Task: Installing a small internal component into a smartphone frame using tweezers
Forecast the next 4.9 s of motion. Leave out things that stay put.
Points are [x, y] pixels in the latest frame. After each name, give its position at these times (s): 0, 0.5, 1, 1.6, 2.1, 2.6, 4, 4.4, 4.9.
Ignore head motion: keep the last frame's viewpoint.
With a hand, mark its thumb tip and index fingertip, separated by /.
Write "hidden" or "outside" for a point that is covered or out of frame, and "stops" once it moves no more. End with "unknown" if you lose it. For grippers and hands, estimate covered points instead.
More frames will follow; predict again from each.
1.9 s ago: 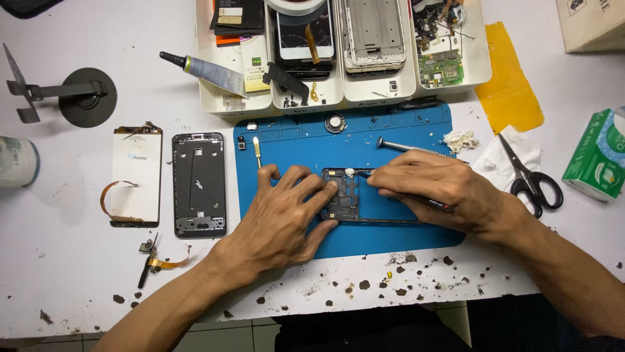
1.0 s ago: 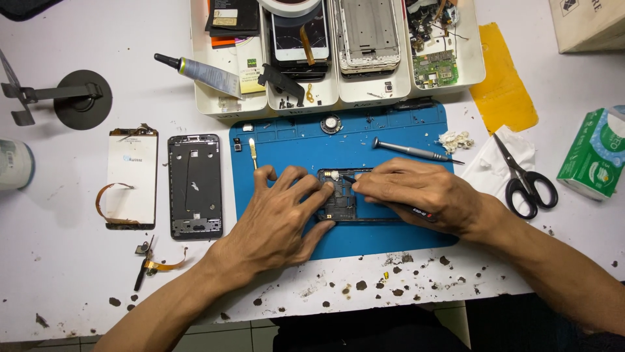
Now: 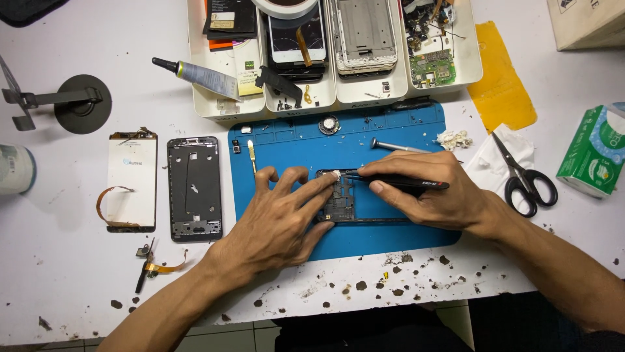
black tweezers: [398, 180] [394, 181] [395, 177] [395, 173] [397, 180] [398, 181] [385, 174] [376, 169] [401, 200]
right hand: [375, 180]/[359, 172] [372, 181]/[354, 172] [370, 175]/[352, 167] [367, 175]/[361, 172] [369, 182]/[363, 181] [370, 184]/[367, 179] [361, 175]/[346, 161] [354, 175]/[342, 173] [387, 197]/[367, 193]

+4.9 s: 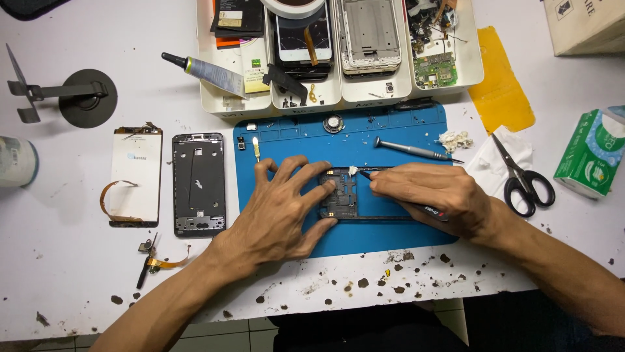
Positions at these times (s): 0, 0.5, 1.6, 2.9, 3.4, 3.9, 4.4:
black tweezers: [405, 197] [397, 186] [404, 164] [394, 178] [400, 173] [389, 164] [375, 172]
small white tissue wad: [353, 170] [341, 169] [348, 168] [339, 168] [344, 169] [337, 170] [323, 170]
right hand: [391, 194]/[372, 190] [373, 181]/[359, 181] [379, 164]/[373, 161] [369, 170]/[359, 171] [375, 166]/[367, 167] [365, 162]/[362, 165] [349, 168]/[343, 171]

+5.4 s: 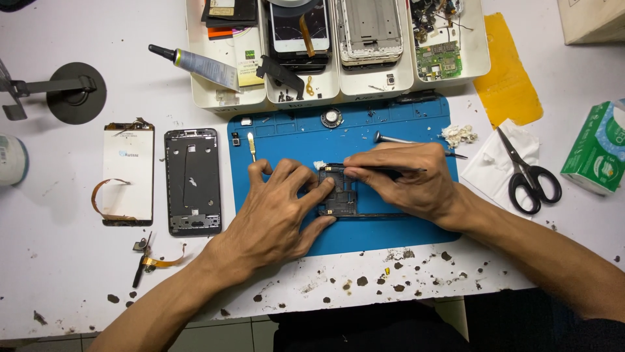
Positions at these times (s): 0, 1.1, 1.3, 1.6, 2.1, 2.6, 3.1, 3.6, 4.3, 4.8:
black tweezers: [377, 167] [394, 145] [400, 145] [392, 155] [388, 157] [387, 150] [384, 162] [387, 160] [379, 169] [374, 168]
small white tissue wad: [319, 165] [333, 165] [334, 165] [335, 165] [335, 166] [334, 167] [331, 169] [331, 164] [326, 166] [322, 166]
right hand: [350, 163]/[343, 166] [363, 150]/[356, 143] [366, 151]/[358, 142] [360, 159]/[351, 151] [359, 162]/[348, 154] [359, 158]/[346, 150] [355, 164]/[347, 164] [355, 158]/[348, 162] [348, 166]/[340, 168] [346, 166]/[336, 168]

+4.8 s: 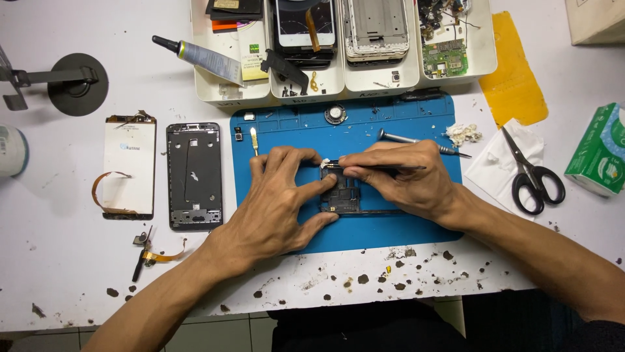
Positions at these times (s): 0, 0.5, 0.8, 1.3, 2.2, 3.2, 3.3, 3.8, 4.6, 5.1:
black tweezers: [378, 165] [380, 161] [382, 156] [381, 156] [382, 143] [389, 142] [389, 142] [391, 151] [393, 153] [390, 144]
right hand: [350, 163]/[340, 165] [354, 159]/[344, 159] [355, 158]/[346, 158] [352, 160]/[345, 157] [356, 150]/[348, 147] [363, 147]/[354, 145] [363, 147]/[354, 145] [365, 154]/[359, 151] [367, 153]/[359, 152] [363, 146]/[356, 143]

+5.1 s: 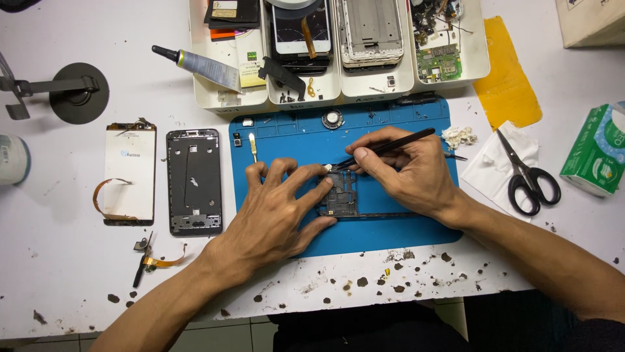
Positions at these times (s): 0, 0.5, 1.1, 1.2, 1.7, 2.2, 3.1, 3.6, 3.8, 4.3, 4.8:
black tweezers: [385, 149] [384, 144] [385, 137] [384, 137] [385, 146] [379, 176] [386, 169] [375, 185] stops
right hand: [359, 151]/[352, 147] [357, 149]/[350, 147] [359, 141]/[350, 141] [360, 141]/[351, 141] [357, 148]/[348, 147] [352, 169]/[340, 170] [357, 166]/[344, 167] [343, 178]/[332, 180] stops

